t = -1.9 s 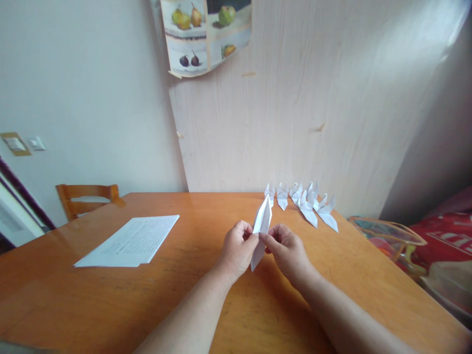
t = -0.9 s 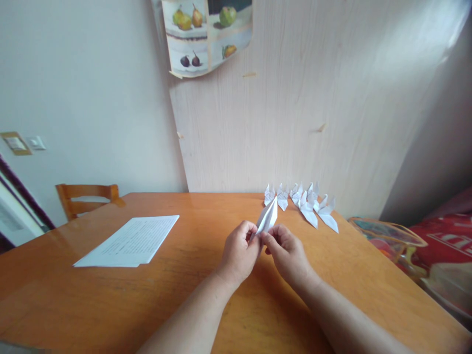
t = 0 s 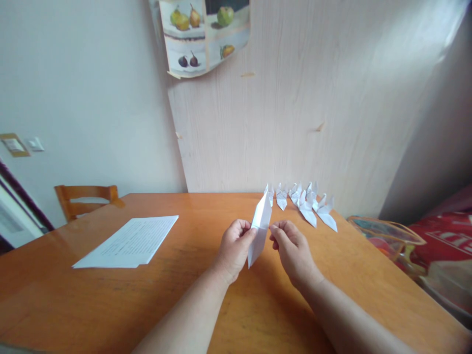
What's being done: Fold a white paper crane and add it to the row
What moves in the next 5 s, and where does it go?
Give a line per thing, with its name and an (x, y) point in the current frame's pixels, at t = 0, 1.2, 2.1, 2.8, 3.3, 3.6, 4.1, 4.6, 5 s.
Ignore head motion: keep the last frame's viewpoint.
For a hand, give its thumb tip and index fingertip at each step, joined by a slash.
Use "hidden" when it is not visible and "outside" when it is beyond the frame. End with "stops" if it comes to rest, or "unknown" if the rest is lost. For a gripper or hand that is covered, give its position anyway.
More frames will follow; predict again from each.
right hand: (272, 226)/(273, 234) (266, 229)/(266, 236) (261, 233)/(262, 235) (261, 233)/(258, 231) (264, 233)/(258, 235) (265, 232)/(263, 236) (266, 231)/(264, 234) (266, 230)/(266, 235) (268, 228)/(266, 231)

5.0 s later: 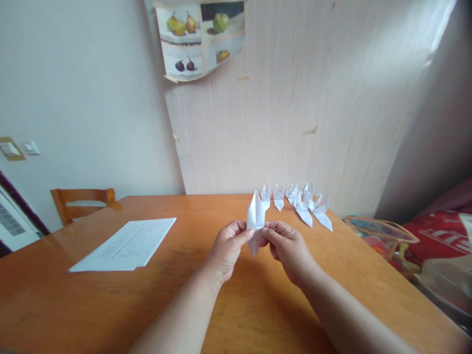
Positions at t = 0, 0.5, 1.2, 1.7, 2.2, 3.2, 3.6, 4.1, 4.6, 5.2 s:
partly folded white paper crane: (256, 225) (258, 235) (259, 269) (259, 270) (259, 268) (261, 266) (259, 269) stops
left hand: (256, 230)/(255, 229) (252, 230)/(254, 228) (249, 262)/(258, 254) (248, 262)/(255, 255) (252, 261)/(261, 258) (255, 261)/(262, 257) (253, 261)/(261, 258) (245, 261)/(255, 256) (248, 264)/(253, 261) (249, 260)/(252, 263)
right hand: (263, 228)/(261, 232) (267, 228)/(263, 228) (264, 260)/(257, 254) (267, 263)/(259, 257) (265, 255)/(261, 253) (259, 241)/(253, 236) (264, 253)/(258, 246) (275, 268)/(261, 262) (275, 270)/(262, 262) (270, 267)/(262, 265)

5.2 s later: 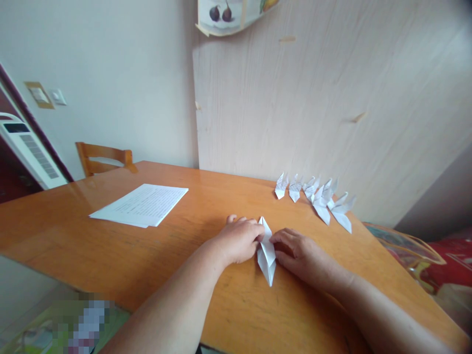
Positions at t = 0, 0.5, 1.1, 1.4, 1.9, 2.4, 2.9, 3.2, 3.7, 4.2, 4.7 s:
left hand: (258, 241)/(260, 245) (260, 239)/(259, 244) (259, 238)/(254, 242) (258, 238)/(256, 240) (257, 239)/(256, 231) (259, 239)/(263, 229) (257, 239)/(262, 231) (258, 239)/(264, 232) (264, 240)/(264, 240) stops
right hand: (278, 253)/(271, 249) (273, 248)/(273, 253) (272, 238)/(277, 247) (271, 238)/(277, 245) (273, 239)/(279, 240) (273, 239)/(272, 237) (273, 238)/(269, 239) (272, 239)/(269, 240) (272, 239)/(268, 240) (272, 239)/(269, 239) (270, 241)/(271, 230)

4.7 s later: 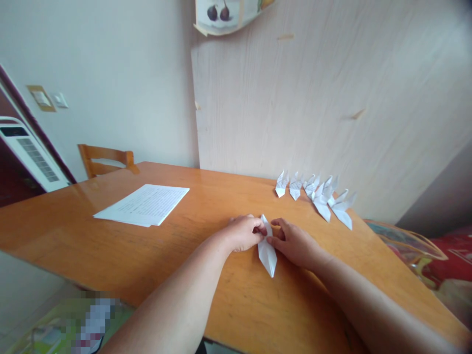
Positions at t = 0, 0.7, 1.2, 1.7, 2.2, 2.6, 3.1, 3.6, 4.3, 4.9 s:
partly folded white paper crane: (266, 248) (266, 246) (267, 241) (271, 226) (272, 231) (273, 236) (279, 231) (278, 216) (271, 246) (268, 257)
left hand: (264, 238)/(266, 238) (257, 238)/(263, 230) (261, 236)/(258, 233) (268, 222)/(261, 214) (268, 222)/(261, 212) (275, 213)/(273, 220) (273, 210)/(265, 215) (285, 219)/(284, 221) (269, 231)/(268, 227) (259, 241)/(262, 232)
right hand: (271, 238)/(271, 228) (275, 236)/(274, 237) (275, 233)/(277, 237) (277, 224)/(280, 227) (278, 222)/(278, 232) (277, 226)/(281, 234) (282, 221)/(288, 233) (278, 230)/(280, 229) (280, 226)/(282, 217) (280, 241)/(274, 233)

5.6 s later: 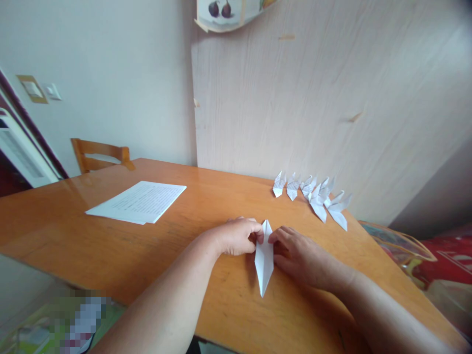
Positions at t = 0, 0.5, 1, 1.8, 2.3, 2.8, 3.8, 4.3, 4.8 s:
partly folded white paper crane: (264, 257) (265, 249) (268, 234) (266, 233) (265, 233) (265, 235) (265, 234) (264, 233) (264, 218)
right hand: (277, 255)/(271, 250) (273, 252)/(273, 258) (274, 244)/(278, 253) (275, 245)/(280, 250) (275, 244)/(272, 242) (274, 246)/(271, 250) (272, 250)/(265, 255) (273, 244)/(263, 238) (286, 223)/(282, 215)

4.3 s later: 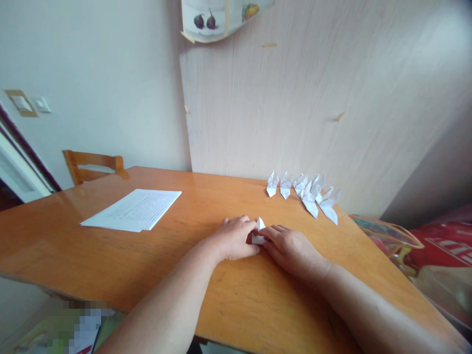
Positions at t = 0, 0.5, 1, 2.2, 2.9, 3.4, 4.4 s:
partly folded white paper crane: (258, 232) (257, 218) (252, 196) (252, 353) outside outside hidden
left hand: (260, 247)/(258, 238) (253, 219)/(255, 225) (242, 197)/(243, 203) outside/(227, 350) outside outside unknown
right hand: (267, 242)/(258, 238) (278, 221)/(274, 214) (291, 210)/(289, 212) outside unknown

